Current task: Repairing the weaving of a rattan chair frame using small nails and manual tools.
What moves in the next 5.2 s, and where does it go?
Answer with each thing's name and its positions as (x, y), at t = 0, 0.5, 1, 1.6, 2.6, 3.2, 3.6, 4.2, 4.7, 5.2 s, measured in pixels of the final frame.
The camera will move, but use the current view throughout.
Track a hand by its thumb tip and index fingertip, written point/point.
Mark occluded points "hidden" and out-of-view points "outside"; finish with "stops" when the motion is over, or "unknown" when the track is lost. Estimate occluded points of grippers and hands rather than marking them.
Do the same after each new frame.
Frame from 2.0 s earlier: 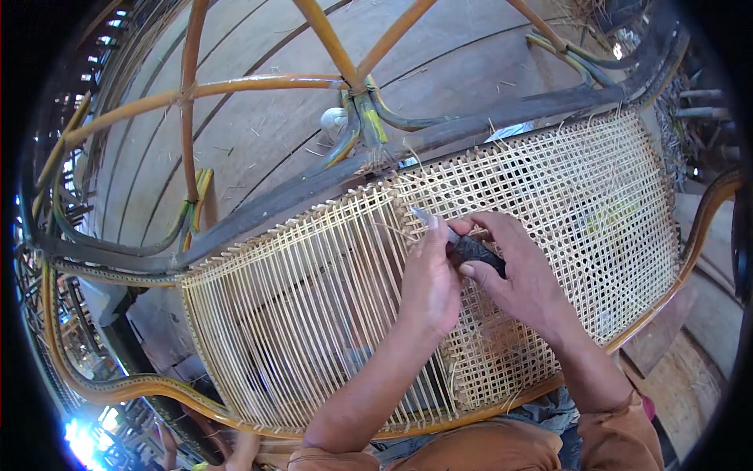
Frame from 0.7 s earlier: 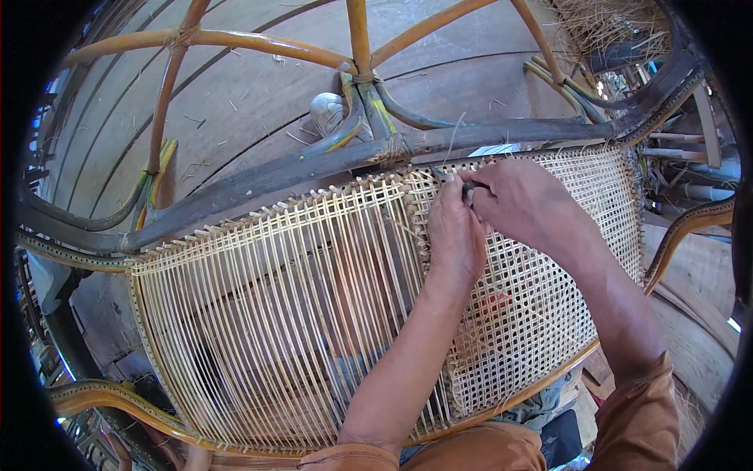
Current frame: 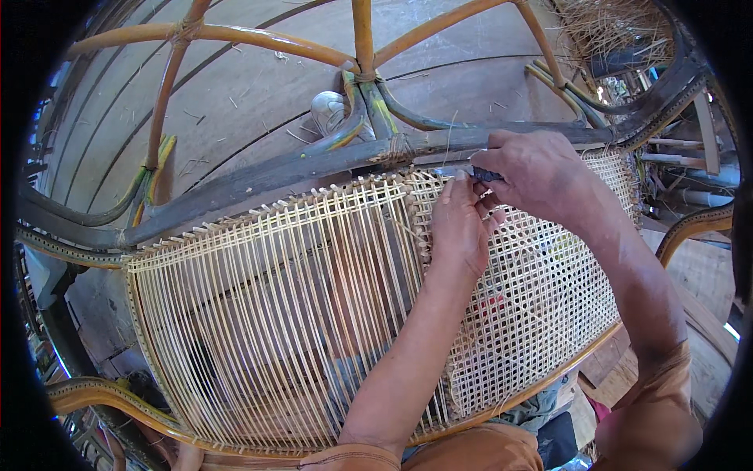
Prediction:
knife with dark handle: (471, 173) (475, 194) (495, 326) (475, 344) (448, 169) (380, 115) (389, 129) (402, 148) (403, 137) (405, 140)
metal pliers: hidden hidden hidden hidden hidden (524, 424) hidden hidden hidden (510, 194)
left hand: (461, 174)/(483, 172) (463, 180)/(481, 178) (487, 299)/(501, 302) (468, 325)/(480, 327) (458, 196)/(429, 175) (393, 137)/(365, 131) (405, 151)/(372, 139) (408, 149)/(385, 138) (407, 153)/(386, 135) (411, 154)/(398, 138)
right hand: (499, 183)/(491, 170) (498, 205)/(492, 191) (442, 177)/(432, 163) (476, 133)/(474, 142) (608, 355)/(604, 349) (541, 414)/(540, 411) (508, 425)/(518, 419) (513, 427)/(519, 424) (613, 372)/(599, 358) (536, 222)/(528, 212)

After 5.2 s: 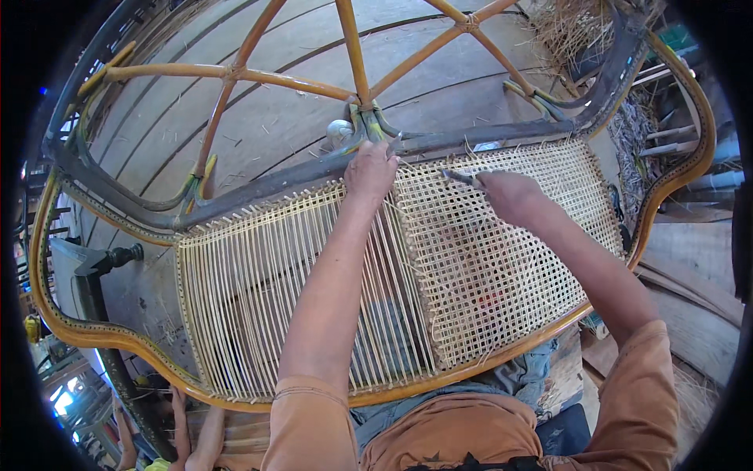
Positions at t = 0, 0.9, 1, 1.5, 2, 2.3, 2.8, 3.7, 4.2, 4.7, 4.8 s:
knife with dark handle: (389, 151) (412, 161) (430, 181) (558, 372) (542, 362) (392, 166) (393, 143) (393, 142) (391, 141) (387, 137) (354, 132)
metal pliers: (469, 180) (464, 172) (488, 200) (599, 380) (596, 316) (515, 207) (439, 150) (424, 152) (424, 152) (426, 152) (442, 154)
left hand: (394, 160)/(385, 150) (434, 162)/(431, 164) (461, 180)/(453, 179) (549, 373)/(545, 369) (541, 367)/(527, 364) (409, 177)/(394, 175) (401, 150)/(390, 146) (396, 151)/(388, 146) (395, 151)/(387, 148) (387, 141)/(380, 144) (369, 140)/(366, 148)
right hand: (493, 199)/(488, 193) (484, 199)/(477, 185) (518, 233)/(510, 216) (586, 390)/(589, 386) (599, 325)/(599, 319) (531, 214)/(531, 209) (459, 147)/(458, 146) (446, 152)/(444, 152) (442, 153)/(446, 148) (442, 153)/(449, 146) (461, 160)/(468, 155)

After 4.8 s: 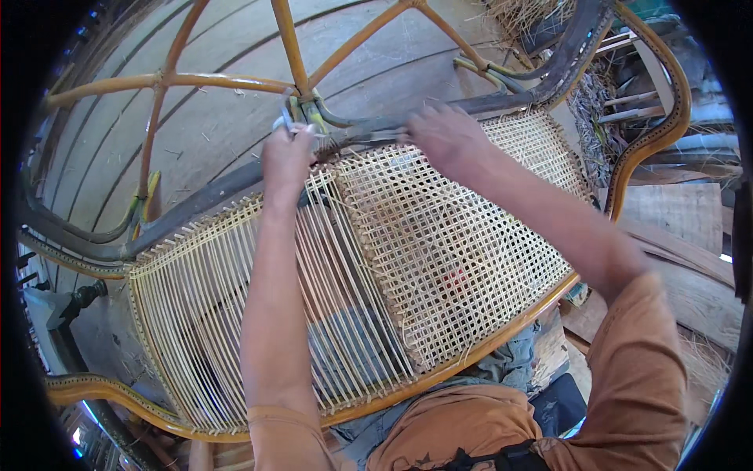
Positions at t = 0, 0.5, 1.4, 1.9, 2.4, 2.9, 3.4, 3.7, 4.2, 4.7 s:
knife with dark handle: (289, 125) (289, 401) (318, 438) (320, 441) (320, 441) (319, 442) (319, 441) (318, 437) (407, 422) (491, 387)
metal pliers: (388, 137) (533, 370) hidden hidden hidden hidden hidden hidden hidden hidden
left hand: (306, 132)/(304, 141) (294, 372)/(291, 367) (322, 417)/(319, 416) (323, 420)/(321, 418) (322, 421)/(321, 422) (322, 422)/(321, 423) (320, 422)/(318, 422) (318, 417)/(312, 414) (424, 413)/(419, 407) (505, 384)/(498, 382)
right hand: (411, 141)/(419, 135) (526, 377)/(533, 374) (368, 156)/(363, 148) (366, 155)/(358, 146) (368, 165)/(358, 157) (370, 160)/(361, 151) (376, 169)/(361, 154) (380, 167)/(367, 150) (528, 348)/(521, 338) (530, 366)/(529, 360)

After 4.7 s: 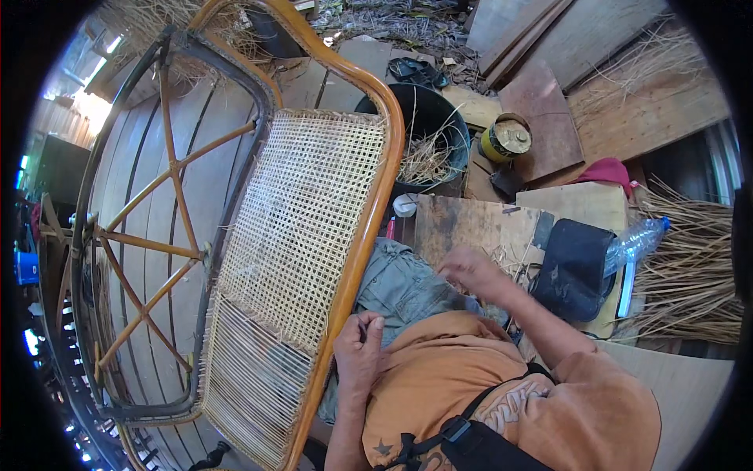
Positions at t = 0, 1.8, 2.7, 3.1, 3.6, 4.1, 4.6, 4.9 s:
knife with dark handle: (364, 333) hidden (339, 355) (350, 315) (304, 323) (245, 330) (247, 335) (236, 321)
thin rattan strand: hidden (526, 244) (414, 145) (420, 126) (334, 294) (294, 269) (301, 287) (296, 271)
left hand: (381, 321)/(379, 323) (361, 438)/(359, 428) (343, 325)/(363, 326) (369, 300)/(375, 299) (306, 306)/(309, 307) (231, 296)/(243, 305) (241, 306)/(248, 313) (231, 298)/(238, 302)
right hand: (446, 275)/(442, 270) (528, 241)/(528, 244) (425, 142)/(424, 143) (444, 111)/(433, 104) (338, 289)/(340, 282) (368, 230)/(374, 227) (379, 247)/(384, 246) (387, 226)/(390, 228)

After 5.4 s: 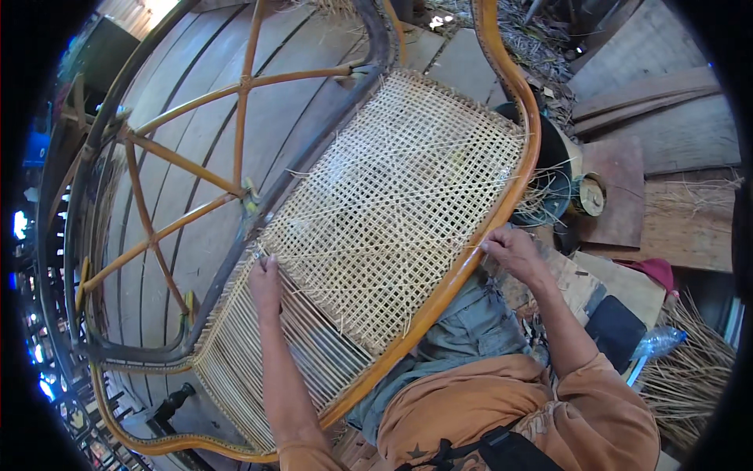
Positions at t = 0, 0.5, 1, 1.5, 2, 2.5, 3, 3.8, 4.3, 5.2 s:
knife with dark handle: (265, 266) (262, 279) (265, 284) (264, 278) (372, 325) (406, 284) (405, 268) (395, 233) (324, 238) (413, 230)
thin rattan strand: (376, 252) (371, 268) (372, 262) (368, 261) (430, 308) (459, 257) (453, 255) (463, 255) (438, 251) hidden
left hand: (272, 257)/(273, 265) (268, 268)/(269, 278) (269, 268)/(272, 279) (268, 267)/(272, 279) (380, 308)/(376, 306) (427, 272)/(414, 279) (432, 257)/(416, 263) (434, 246)/(430, 247) (405, 253)/(379, 249) (435, 258)/(433, 255)
right hand: (484, 245)/(486, 249) (478, 257)/(485, 261) (475, 247)/(483, 255) (480, 244)/(488, 251) (497, 277)/(493, 268) (483, 252)/(482, 245) (475, 251)/(478, 253) (470, 259)/(477, 260) (468, 236)/(473, 236) (465, 265)/(466, 258)

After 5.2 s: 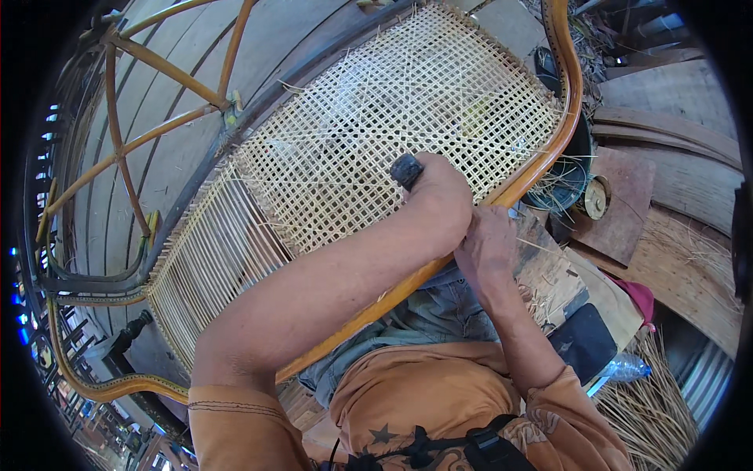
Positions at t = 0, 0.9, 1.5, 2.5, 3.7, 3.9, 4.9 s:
knife with dark handle: (413, 175) (384, 162) (319, 181) (413, 194) (284, 187) (263, 190) hidden
thin rattan strand: hidden (450, 213) (427, 207) (469, 218) (387, 205) (376, 207) (373, 210)
left hand: (432, 213)/(430, 209) (429, 200)/(420, 193) (399, 187)/(373, 185) (434, 193)/(417, 202) (289, 187)/(284, 199) (271, 189)/(266, 200) (250, 198)/(250, 214)
right hand: (463, 230)/(466, 223) (460, 221)/(459, 212) (462, 216)/(468, 213) (498, 233)/(505, 241) (474, 217)/(483, 216) (472, 216)/(483, 217) (484, 215)/(488, 215)

